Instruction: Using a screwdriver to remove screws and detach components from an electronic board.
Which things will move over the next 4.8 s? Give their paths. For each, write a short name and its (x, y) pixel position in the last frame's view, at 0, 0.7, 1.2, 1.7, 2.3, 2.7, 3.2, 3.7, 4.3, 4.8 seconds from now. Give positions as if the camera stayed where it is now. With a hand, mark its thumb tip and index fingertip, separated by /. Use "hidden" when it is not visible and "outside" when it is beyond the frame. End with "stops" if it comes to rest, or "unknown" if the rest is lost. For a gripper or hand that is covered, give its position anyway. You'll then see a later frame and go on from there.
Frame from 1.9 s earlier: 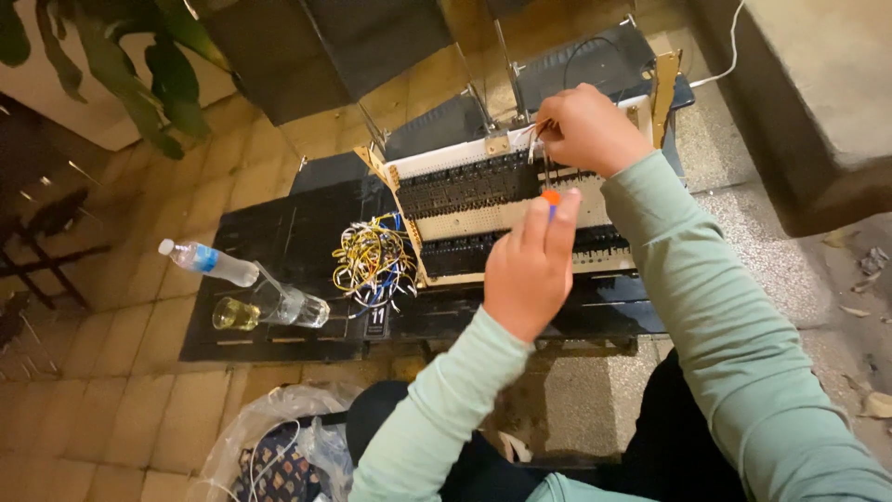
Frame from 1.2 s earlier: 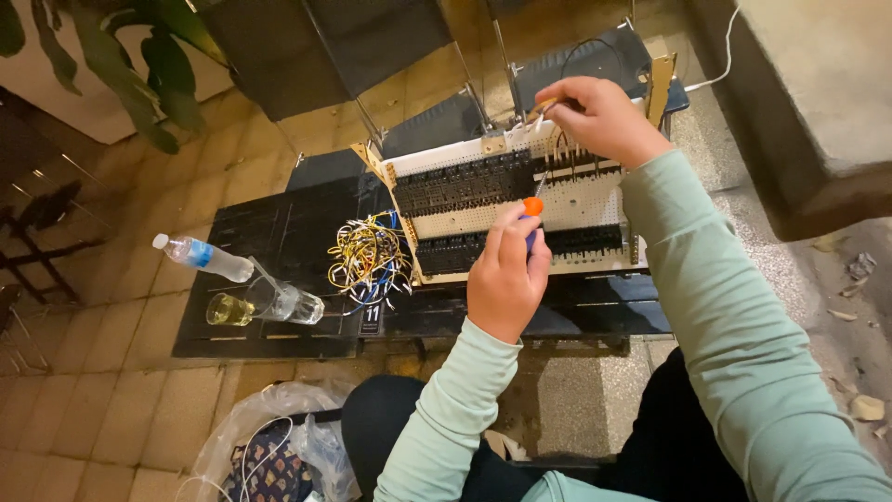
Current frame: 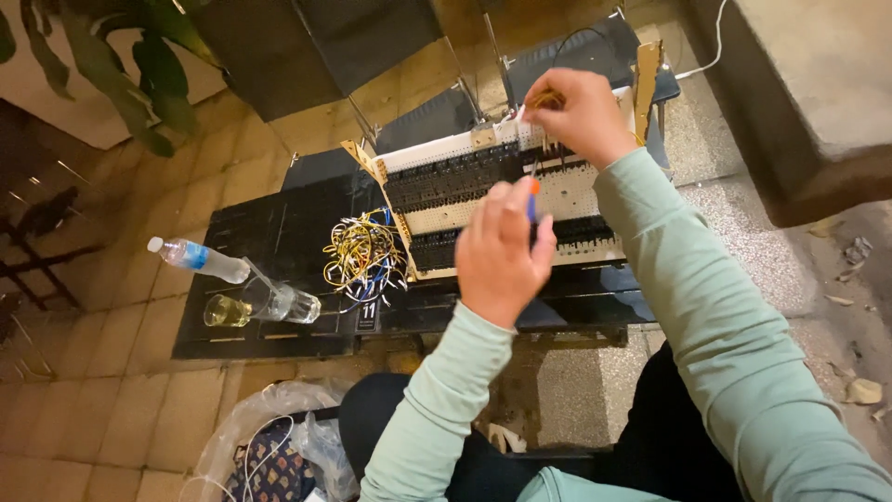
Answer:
orange and blue screwdriver: (532, 191) (532, 191) (540, 185) (529, 185) (533, 189) (557, 181) (541, 185) (554, 187) stops
small bunch of yellow, black and white wires: (541, 100) (550, 104) (543, 124) (544, 91) (551, 102) (539, 112) (545, 96) (545, 110) (550, 96) (553, 97)
left hand: (548, 217)/(528, 184) (539, 221)/(533, 200) (562, 192)/(535, 180) (537, 206)/(524, 200) (539, 208)/(529, 205) (563, 215)/(572, 194) (545, 210)/(540, 182) (556, 230)/(568, 198) (554, 220)/(549, 201) (558, 213)/(556, 197)
right hand: (524, 114)/(529, 106) (541, 138)/(529, 103) (550, 132)/(558, 133) (553, 91)/(558, 91) (552, 129)/(547, 108) (549, 131)/(552, 122) (556, 99)/(563, 94) (560, 120)/(554, 112) (566, 104)/(559, 88) (560, 105)/(561, 94)

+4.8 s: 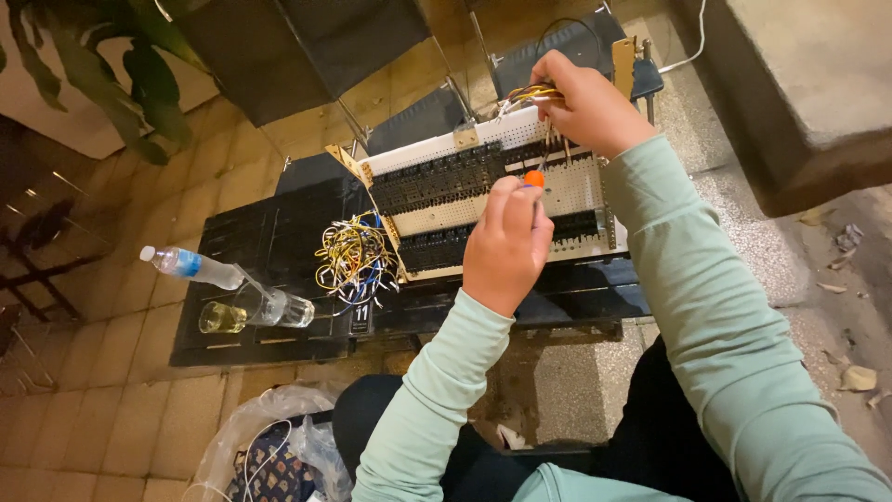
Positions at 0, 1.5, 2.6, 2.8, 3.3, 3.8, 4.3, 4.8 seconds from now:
orange and blue screwdriver: (534, 181) (487, 173) (427, 196) (336, 236) (348, 252) (321, 309) (365, 254) (376, 262)
single yellow wire: hidden hidden hidden (622, 147) (501, 221) (395, 286) (363, 224) hidden
left hand: (539, 210)/(535, 194) (511, 163)/(507, 149) (443, 194)/(450, 186) (345, 234)/(349, 240) (361, 246)/(351, 247) (301, 245)/(321, 238) (369, 247)/(372, 247) (393, 251)/(380, 228)
right hand: (540, 101)/(540, 90) (534, 95)/(536, 87) (538, 105)/(531, 85) (553, 104)/(545, 54) (631, 165)/(638, 178) (328, 217)/(323, 224) (366, 227)/(373, 220) (562, 105)/(570, 62)

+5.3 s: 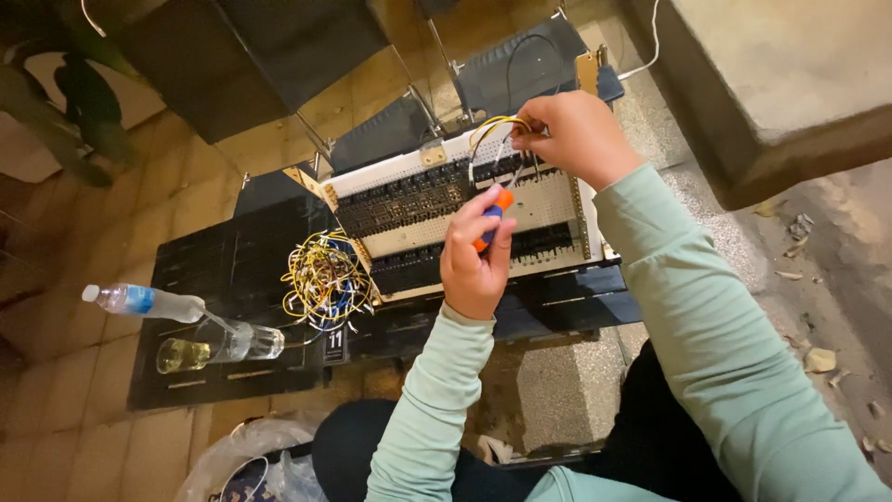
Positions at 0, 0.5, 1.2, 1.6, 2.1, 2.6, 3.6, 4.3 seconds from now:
orange and blue screwdriver: (499, 205) (511, 207) (513, 195) (515, 187) (532, 189) (526, 189) (524, 193) (548, 188)
small bunch of yellow, black and white wires: (498, 125) (497, 123) (495, 119) (498, 113) (497, 112) (501, 129) (494, 115) (504, 108)
left hand: (511, 228)/(495, 222) (525, 234)/(514, 226) (552, 200)/(529, 163) (521, 214)/(512, 197) (539, 219)/(550, 193) (532, 222)/(544, 187) (535, 209)/(516, 202) (576, 198)/(541, 152)
right hand: (517, 142)/(540, 139) (518, 136)/(535, 134) (514, 132)/(529, 129) (513, 129)/(522, 127) (517, 130)/(521, 128) (514, 135)/(520, 131) (511, 123)/(517, 112) (516, 118)/(524, 110)

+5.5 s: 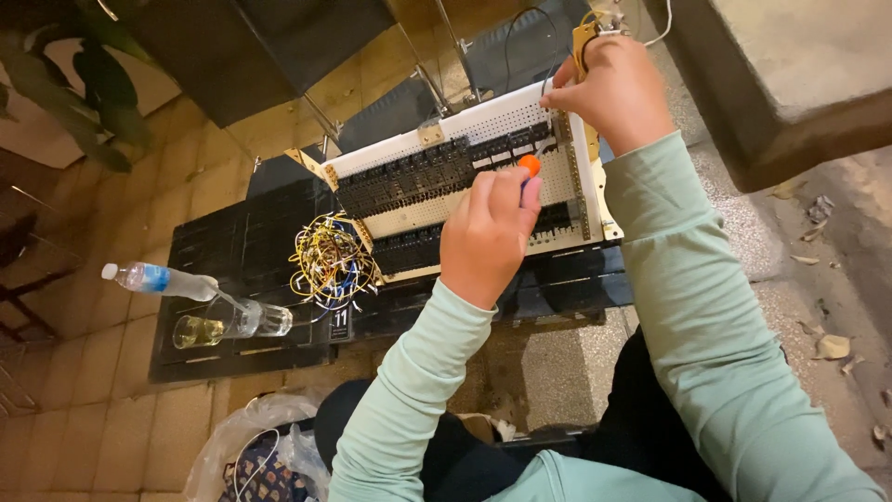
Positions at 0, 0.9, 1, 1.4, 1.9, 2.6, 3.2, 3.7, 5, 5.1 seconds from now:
orange and blue screwdriver: (528, 167) (564, 174) (561, 172) (552, 165) (412, 304) (299, 346) (301, 346) (328, 315) (539, 195) (543, 188)
small bunch of yellow, black and white wires: (585, 39) (559, 63) (561, 59) (568, 56) (531, 58) (316, 199) (318, 249) hidden hidden hidden
left hand: (534, 183)/(522, 177) (576, 211)/(594, 166) (579, 197)/(592, 169) (575, 184)/(581, 167) (367, 350)/(378, 334) (273, 373)/(289, 365) (278, 370)/(292, 364) (302, 344)/(316, 331) (557, 231)/(540, 209) (560, 224)/(547, 200)
right hand: (546, 103)/(571, 99) (533, 115)/(552, 116) (533, 113)/(557, 117) (539, 108)/(575, 115) (502, 60)/(510, 123) (330, 217)/(306, 210) (332, 239)/(307, 216) (363, 239)/(338, 202) (569, 151)/(551, 125) (571, 151)/(550, 123)

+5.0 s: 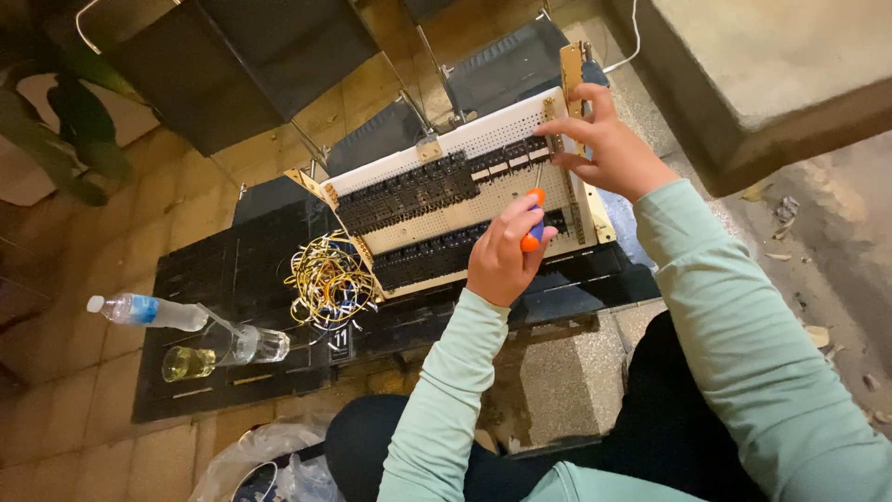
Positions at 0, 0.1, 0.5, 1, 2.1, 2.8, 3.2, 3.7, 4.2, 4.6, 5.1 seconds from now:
orange and blue screwdriver: (535, 201) (539, 195) (541, 202) (536, 201) (411, 310) (497, 212) (520, 211) (510, 154) (384, 324) (396, 320) (483, 231)
black relay socket with white label: (537, 148) (537, 148) (537, 148) (538, 150) (527, 309) stops
black relay socket with white label: (517, 155) (517, 155) (517, 155) (517, 155) (517, 155) (517, 155) (517, 155) (502, 195) (484, 241) (492, 280) (500, 321)
left hand: (554, 235)/(538, 214) (557, 228)/(545, 204) (559, 229)/(553, 216) (549, 232)/(542, 216) (392, 331)/(380, 318) (502, 235)/(486, 228) (534, 239)/(532, 237) (531, 163)/(515, 136) (362, 354)/(345, 352) (381, 344)/(361, 339) (498, 262)/(485, 261)
right hand: (558, 161)/(539, 137) (559, 161)/(539, 135) (559, 161)/(540, 135) (558, 161)/(541, 136) (538, 324)/(526, 297) (534, 170)/(518, 140) (531, 168)/(519, 148) (532, 158)/(516, 142) (487, 253)/(477, 245) (510, 311)/(496, 288) (509, 183)/(491, 161)

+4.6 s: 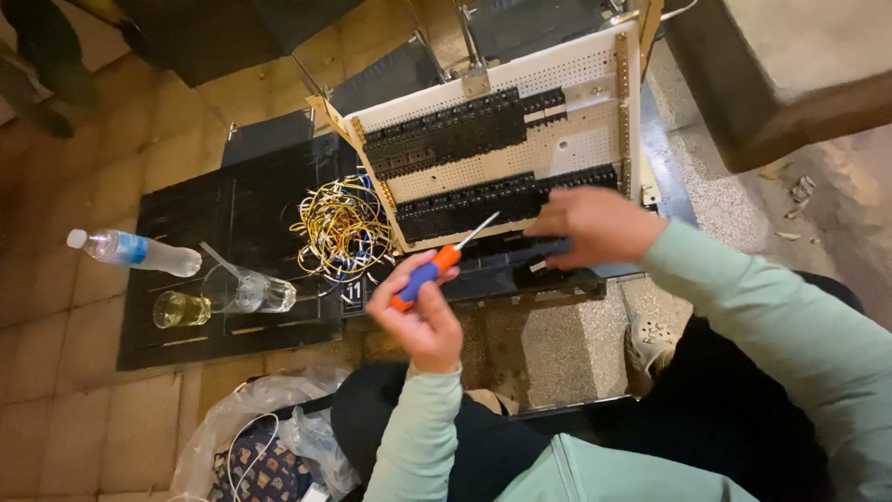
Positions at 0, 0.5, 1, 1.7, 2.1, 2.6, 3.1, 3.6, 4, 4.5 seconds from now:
orange and blue screwdriver: (443, 261) (541, 171) (549, 167) (540, 160) (555, 119) (529, 162) (518, 174) (529, 118) (442, 227) (483, 213)
black relay socket with white label: (543, 227) (540, 271) stops
black relay socket with white label: (553, 102) (553, 102) (553, 102) (553, 102) (553, 102) (553, 102) (553, 102) (553, 104) (512, 211) (512, 273)
left hand: (426, 286)/(404, 280) (552, 207)/(543, 204) (557, 201)/(548, 198) (542, 190)/(531, 183) (567, 129)/(555, 107) (527, 192)/(513, 182) (512, 202)/(495, 197) (523, 123)/(509, 106) (426, 258)/(401, 256) (483, 235)/(465, 235)
right hand: (546, 264)/(532, 240) (561, 124)/(547, 97) (561, 123)/(547, 99) (559, 122)/(547, 99) (562, 117)/(544, 93) (561, 120)/(548, 96) (559, 121)/(548, 97) (563, 109)/(548, 84) (517, 231)/(490, 200) (519, 196)/(515, 190)

